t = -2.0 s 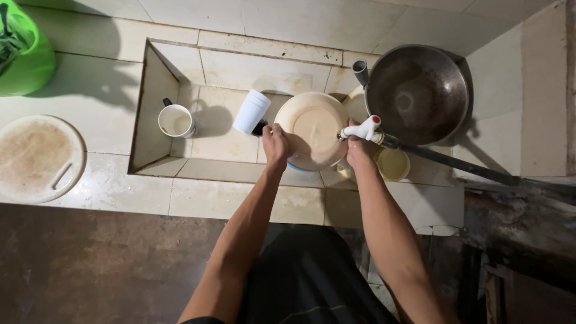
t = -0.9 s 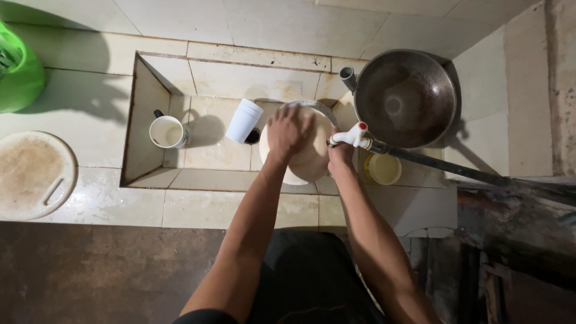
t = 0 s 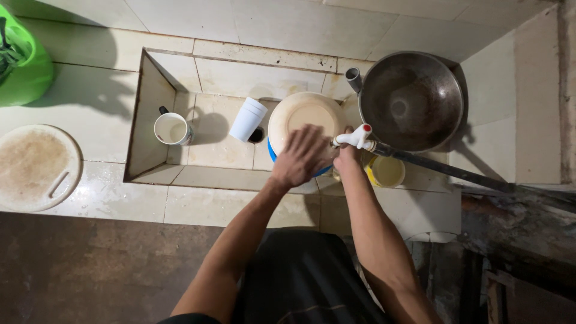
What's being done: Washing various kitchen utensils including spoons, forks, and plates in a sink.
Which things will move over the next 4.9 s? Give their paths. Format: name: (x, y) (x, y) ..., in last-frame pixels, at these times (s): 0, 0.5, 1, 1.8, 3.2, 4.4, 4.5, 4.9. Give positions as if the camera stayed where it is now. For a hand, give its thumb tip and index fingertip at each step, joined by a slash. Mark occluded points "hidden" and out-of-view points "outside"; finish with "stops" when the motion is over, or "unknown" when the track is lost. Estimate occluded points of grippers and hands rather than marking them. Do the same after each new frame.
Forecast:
cream bowl with floral rim: (307, 130) (304, 140) (301, 145) (301, 147) (284, 130) (299, 145) stops
left hand: (326, 162)/(327, 135) (310, 136)/(290, 109) (331, 150)/(336, 127) (264, 128)/(274, 138) (240, 122)/(255, 132) (313, 129)/(290, 108) (324, 134)/(305, 108) (330, 152)/(332, 124)
right hand: (346, 128)/(348, 127) (344, 128)/(341, 129) (343, 133)/(339, 133) (320, 124)/(324, 115) (322, 139)/(325, 128) (344, 126)/(335, 129) (345, 127)/(337, 130) (350, 127)/(346, 131)

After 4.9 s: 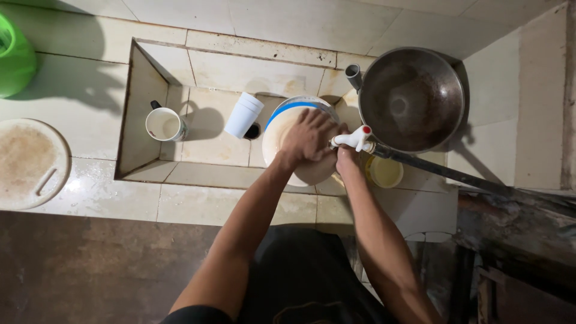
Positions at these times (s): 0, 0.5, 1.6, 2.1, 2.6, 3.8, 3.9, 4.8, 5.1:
cream bowl with floral rim: (301, 146) (305, 138) (301, 131) (298, 139) (297, 135) (292, 137) (289, 137) (290, 120) (298, 128)
left hand: (332, 150)/(334, 121) (301, 121)/(287, 104) (338, 154)/(344, 129) (337, 155)/(345, 130) (337, 154)/(338, 128) (328, 167)/(328, 133) (315, 172)/(324, 139) (260, 134)/(258, 113) (268, 131)/(257, 116)
right hand: (351, 124)/(346, 128) (352, 124)/(349, 129) (351, 122)/(337, 124) (355, 124)/(344, 120) (355, 120)/(333, 127) (338, 121)/(332, 125) (335, 122)/(326, 125) (338, 120)/(329, 120) (343, 122)/(347, 123)

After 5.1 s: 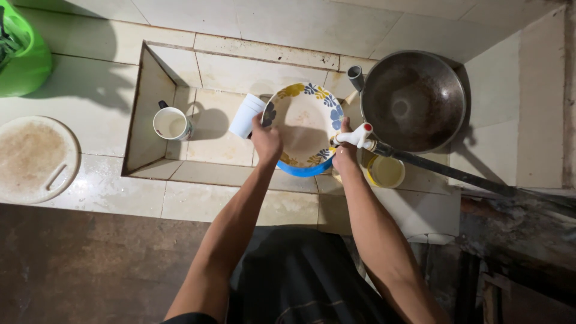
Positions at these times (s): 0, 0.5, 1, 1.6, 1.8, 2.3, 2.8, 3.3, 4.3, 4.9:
cream bowl with floral rim: (302, 125) (305, 128) (306, 128) (309, 129) (303, 133) (305, 130) (306, 128) (296, 130) (303, 117) (303, 112)
left hand: (273, 127)/(262, 112) (323, 135)/(304, 102) (332, 165)/(336, 148) (306, 150)/(288, 114) (321, 142)/(300, 108) (331, 155)/(338, 133) (306, 152)/(296, 126) (329, 133)/(315, 101) (281, 133)/(283, 133) (279, 131)/(282, 131)
right hand: (347, 119)/(351, 122) (350, 122)/(351, 122) (351, 121)/(353, 121) (353, 122)/(356, 123) (347, 125)/(348, 125) (348, 122)/(349, 124) (351, 119)/(349, 121) (338, 120)/(352, 122) (332, 127)/(332, 125) (327, 127)/(333, 119)

